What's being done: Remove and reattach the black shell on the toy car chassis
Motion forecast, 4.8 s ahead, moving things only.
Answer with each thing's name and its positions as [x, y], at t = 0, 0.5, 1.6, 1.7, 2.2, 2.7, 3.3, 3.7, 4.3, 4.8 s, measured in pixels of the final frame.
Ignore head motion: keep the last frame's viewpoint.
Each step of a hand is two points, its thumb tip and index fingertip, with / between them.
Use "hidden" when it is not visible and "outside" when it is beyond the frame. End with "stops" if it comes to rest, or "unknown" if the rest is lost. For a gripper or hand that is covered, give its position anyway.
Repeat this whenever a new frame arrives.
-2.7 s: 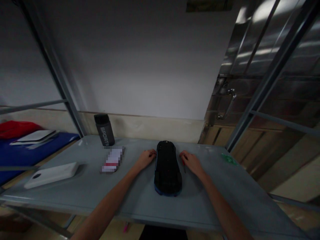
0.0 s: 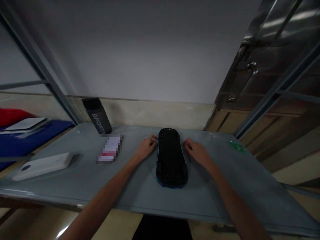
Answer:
small red-handled screwdriver: [187, 146] [187, 147] [189, 137] [189, 136] [189, 136] [186, 138] stops
left hand: [155, 142]/[158, 141] [154, 138]/[155, 135] [163, 142]/[162, 134] stops
right hand: [185, 145]/[182, 146] [185, 149]/[184, 147] [188, 135]/[191, 131] [188, 135]/[192, 131] [188, 136]/[192, 132] [186, 137]/[187, 135] [184, 139]/[185, 136] [185, 138]/[185, 135] [182, 139]/[182, 132] [182, 139]/[181, 132]

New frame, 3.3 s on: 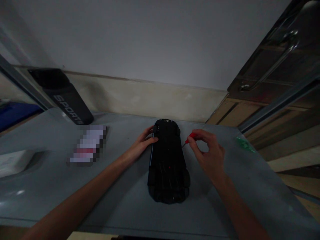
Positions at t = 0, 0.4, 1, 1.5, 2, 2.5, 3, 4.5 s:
right hand: [188, 137]/[190, 133] [189, 136]/[190, 131] [185, 138]/[186, 128] [184, 138]/[185, 128] [186, 138]/[184, 124] [187, 138]/[186, 127] stops

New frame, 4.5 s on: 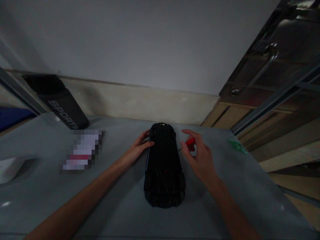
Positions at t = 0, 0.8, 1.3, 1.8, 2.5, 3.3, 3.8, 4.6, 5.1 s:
small red-handled screwdriver: [188, 143] [188, 143] [187, 144] [188, 144] [189, 145] [189, 143] [190, 144] [164, 141] [155, 139]
right hand: [182, 143]/[180, 132] [181, 143]/[180, 132] [182, 143]/[181, 132] [184, 144]/[182, 131] [183, 142]/[184, 138] [185, 142]/[182, 136] [185, 141]/[181, 135] [161, 139]/[160, 140] [150, 141]/[149, 141]

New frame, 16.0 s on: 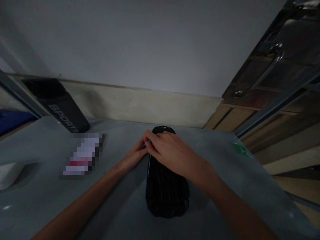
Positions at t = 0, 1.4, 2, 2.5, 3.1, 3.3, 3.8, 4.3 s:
small red-handled screwdriver: [150, 142] [150, 143] [150, 144] [150, 145] [152, 137] [153, 135] [183, 147] [183, 146]
right hand: [147, 143]/[146, 144] [146, 144]/[144, 144] [147, 145]/[144, 145] [146, 146]/[143, 145] [148, 141]/[144, 141] [153, 135]/[148, 133] [181, 147]/[179, 147] [183, 143]/[179, 142]

